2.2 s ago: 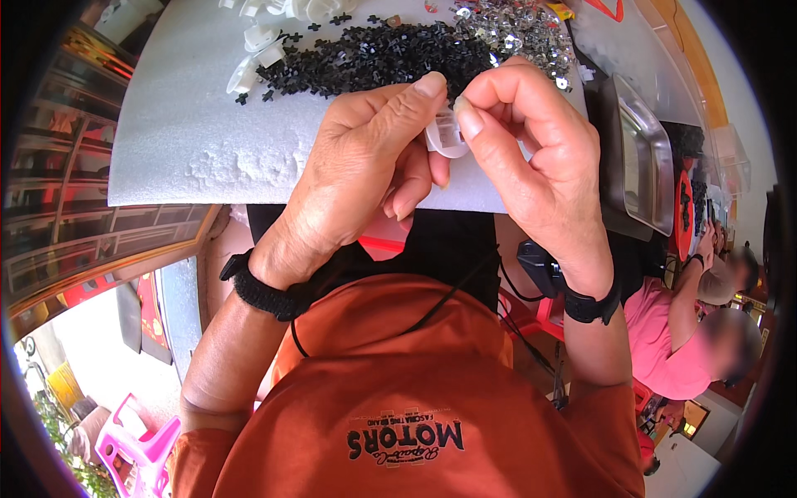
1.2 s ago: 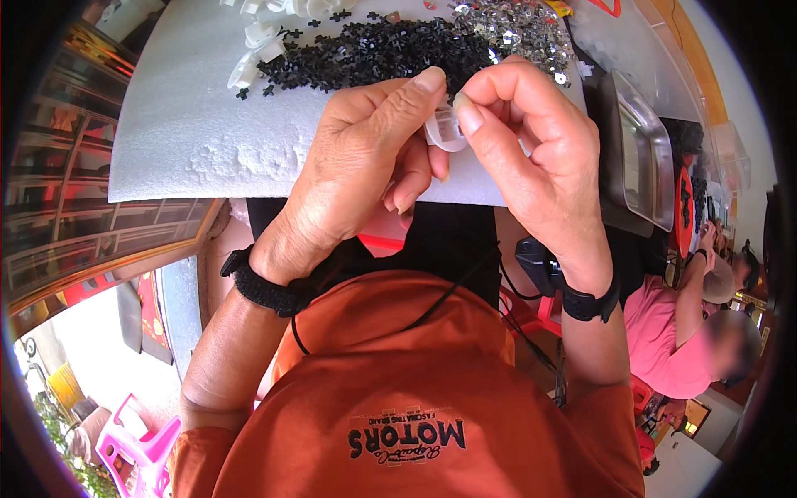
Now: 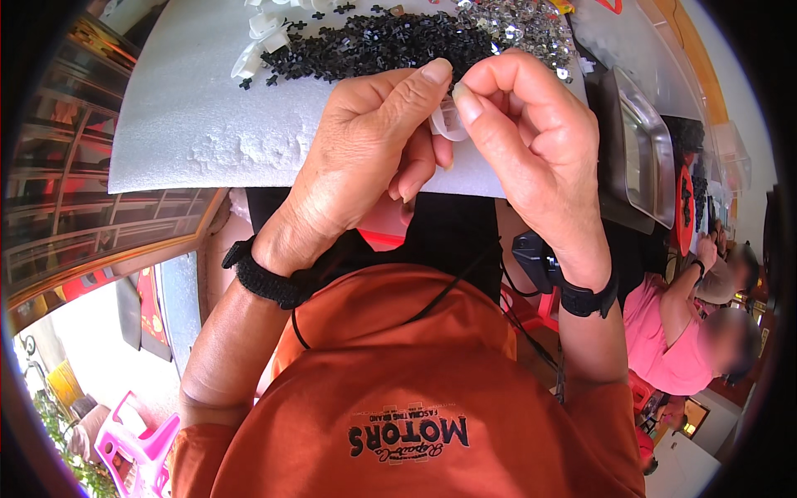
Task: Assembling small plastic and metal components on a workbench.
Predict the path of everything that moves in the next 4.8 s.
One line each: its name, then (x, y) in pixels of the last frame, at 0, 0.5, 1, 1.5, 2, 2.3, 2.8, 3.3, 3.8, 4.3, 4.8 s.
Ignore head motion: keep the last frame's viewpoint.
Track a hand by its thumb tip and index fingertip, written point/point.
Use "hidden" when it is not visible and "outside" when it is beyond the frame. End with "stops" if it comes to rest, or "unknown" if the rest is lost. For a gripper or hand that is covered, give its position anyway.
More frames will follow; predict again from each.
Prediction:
small black cross-shaped piece: hidden hidden hidden (487, 119) hidden hidden hidden (462, 104) (442, 88) (441, 98) (441, 106)
left hand: (436, 65)/(453, 123) (425, 64)/(444, 123) (427, 60)/(446, 126) (416, 57)/(441, 120) (411, 55)/(447, 113) (412, 58)/(450, 113) (418, 59)/(443, 119) (422, 56)/(441, 128) (423, 42)/(440, 134) (406, 51)/(425, 143) (422, 55)/(446, 125)
right hand: (470, 104)/(474, 101) (466, 105)/(474, 108) (496, 107)/(499, 104) (512, 125)/(503, 112) (495, 123)/(498, 117) (491, 128)/(496, 121) (491, 120)/(492, 112) (476, 101)/(476, 108) (460, 89)/(466, 86) (440, 90)/(447, 87) (471, 82)/(468, 90)

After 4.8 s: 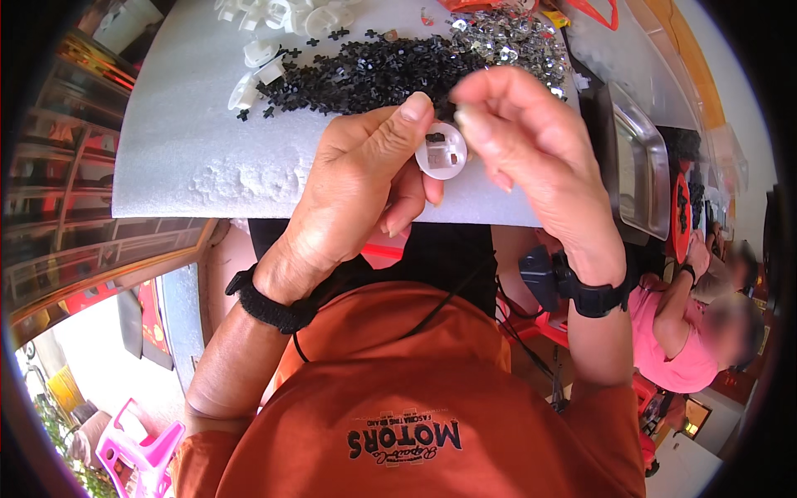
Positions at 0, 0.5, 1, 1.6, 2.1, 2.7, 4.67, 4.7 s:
white round plastic housing: (441, 151) (446, 156) (453, 162) (454, 168) (459, 178) (554, 145) hidden hidden
small black cross-shaped piece: (436, 137) (441, 142) (446, 152) (450, 158) (497, 148) (550, 138) hidden hidden
left hand: (417, 88)/(441, 154) (428, 104)/(459, 141) (427, 150)/(464, 143) (447, 158)/(468, 152) (458, 157)/(476, 167) (442, 137)/(454, 140) (457, 222)/(472, 211) (457, 219)/(471, 209)
right hand: (464, 118)/(462, 123) (466, 147)/(477, 171) (472, 153)/(477, 171) (470, 160)/(484, 176) (476, 162)/(485, 177) (583, 147)/(577, 151) (531, 207)/(538, 200) (531, 209)/(538, 200)

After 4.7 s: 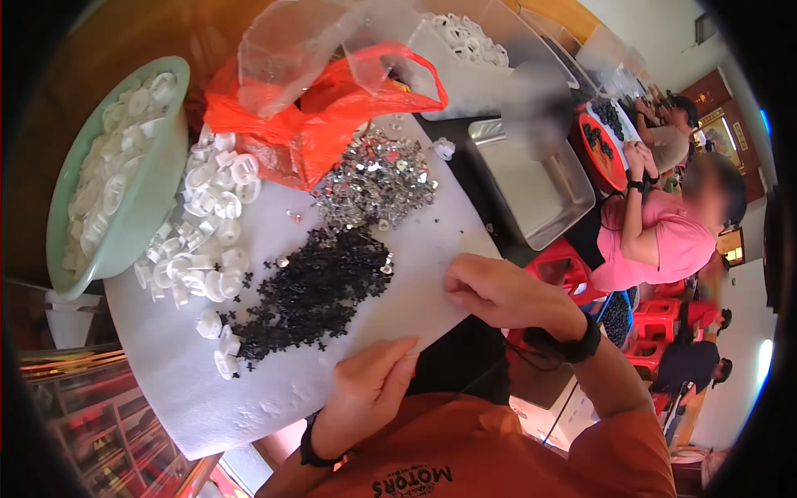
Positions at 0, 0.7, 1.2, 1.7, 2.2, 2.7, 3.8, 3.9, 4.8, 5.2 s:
red plastic bag: (300, 124) (300, 124) (300, 124) (300, 124) (300, 124) (300, 124) (321, 104) (322, 103) (322, 114) (322, 114)
clear plastic bag: (311, 50) (311, 50) (311, 50) (311, 50) (311, 50) (311, 50) (311, 50) (311, 50) (333, 15) outside
left hand: (407, 356)/(413, 340) (365, 343)/(378, 355) (375, 333)/(389, 348) (402, 337)/(401, 349) (416, 341)/(410, 350) (409, 341)/(406, 348) (399, 332)/(401, 344) (397, 330)/(397, 342) (394, 328)/(397, 332) (397, 329)/(399, 328)
right hand: (459, 297)/(461, 287) (471, 312)/(467, 302) (480, 319)/(461, 295) (472, 315)/(451, 293) (459, 296)/(451, 278) (419, 116)/(409, 88) (450, 131)/(453, 130) (451, 131)/(454, 128) outside outside

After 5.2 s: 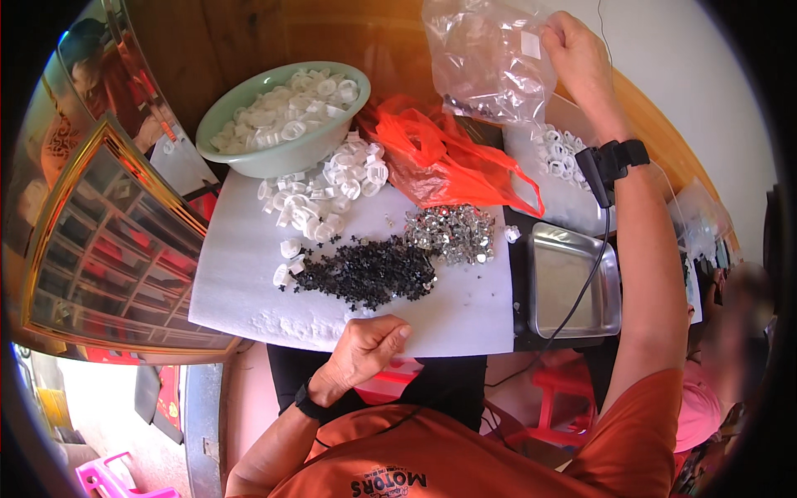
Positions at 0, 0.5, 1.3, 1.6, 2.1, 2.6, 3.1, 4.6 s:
clear plastic bag: (488, 62) (503, 73) (499, 98) (469, 106) (505, 120) (492, 111) (465, 131) (507, 177)
right hand: (547, 28)/(551, 24) (527, 69)/(521, 50) (542, 93)/(534, 69) (503, 132)/(492, 115) (536, 123)/(525, 118) (513, 126)/(500, 110) (490, 170)/(489, 147) (370, 218)/(381, 216)

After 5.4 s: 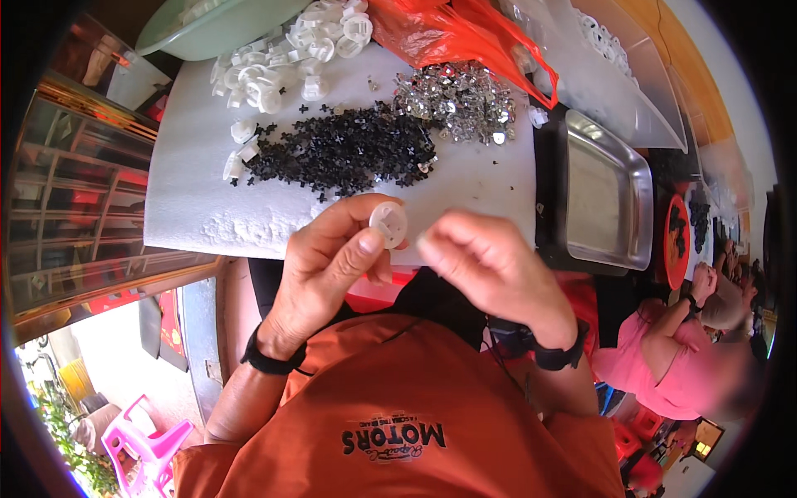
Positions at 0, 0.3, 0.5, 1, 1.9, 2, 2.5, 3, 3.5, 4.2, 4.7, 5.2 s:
white round plastic housing: (387, 225) (399, 220) (397, 211) (397, 205) (397, 206) (396, 206) (397, 207) (395, 205) (393, 207) (391, 206) (396, 209) (395, 215)
small silver metal contact: (498, 138) (498, 138) (493, 152) (478, 154) (480, 153) (480, 154) (483, 153) (478, 164) (405, 194) (393, 207) hidden hidden
left hand: (380, 238)/(395, 210) (390, 217)/(407, 206) (385, 205)/(404, 200) (378, 194)/(403, 192) (381, 194)/(403, 193) (380, 193)/(402, 192) (378, 194)/(400, 193) (375, 193)/(398, 193) (364, 188)/(401, 201) (365, 189)/(401, 200) (392, 219)/(402, 200) (397, 233)/(396, 203)
right hand: (435, 237)/(439, 243) (515, 156)/(510, 131) (504, 152)/(497, 129) (499, 164)/(487, 148) (508, 159)/(502, 146) (497, 161)/(493, 151) (505, 162)/(498, 153) (490, 168)/(487, 163) (423, 204)/(424, 200) (421, 236)/(404, 212) (405, 229)/(408, 219) (400, 238)/(400, 231)

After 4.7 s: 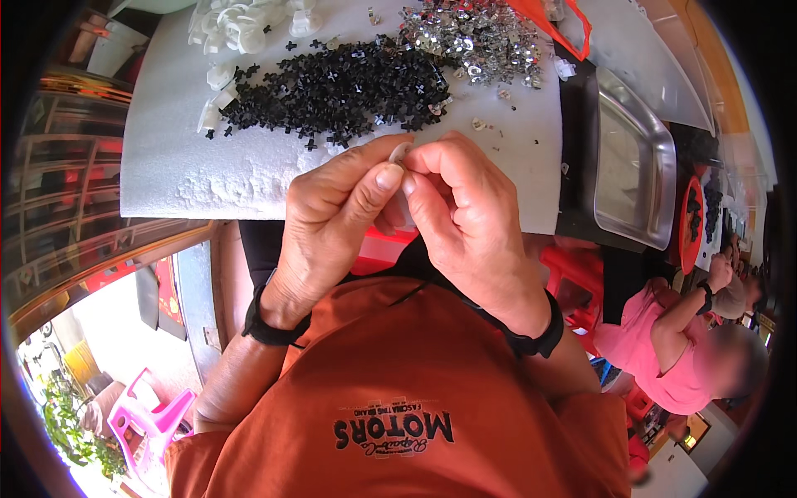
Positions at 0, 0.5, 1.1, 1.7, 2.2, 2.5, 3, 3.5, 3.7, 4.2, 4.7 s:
white round plastic housing: (400, 157) (399, 164) (324, 149) (265, 167) (213, 171) (206, 165) (207, 149) (214, 162) (206, 167) (219, 180) (311, 169)
small silver metal contact: hidden hidden (321, 148) (269, 165) (218, 167) (212, 162) (214, 143) (223, 152) (214, 156) (227, 169) (317, 164)
small black cross-shaped piece: hidden hidden hidden hidden (416, 134) (413, 141) hidden hidden hidden hidden (437, 151)
left hand: (395, 169)/(407, 147) (402, 186)/(400, 149) (291, 136)/(334, 127) (228, 164)/(276, 147) (174, 174)/(225, 153) (169, 169)/(219, 155) (165, 154)/(222, 139) (166, 168)/(232, 149) (162, 178)/(228, 154) (176, 185)/(235, 170) (275, 142)/(321, 172)
right hand: (410, 182)/(414, 169) (404, 193)/(405, 184) (642, 294)/(641, 294) (461, 165)/(454, 147) (439, 142)/(430, 126) (426, 146)/(423, 136) (429, 137)/(435, 134) (415, 134)/(422, 127) (412, 132)/(421, 125) (415, 137)/(420, 129) (446, 143)/(452, 138)

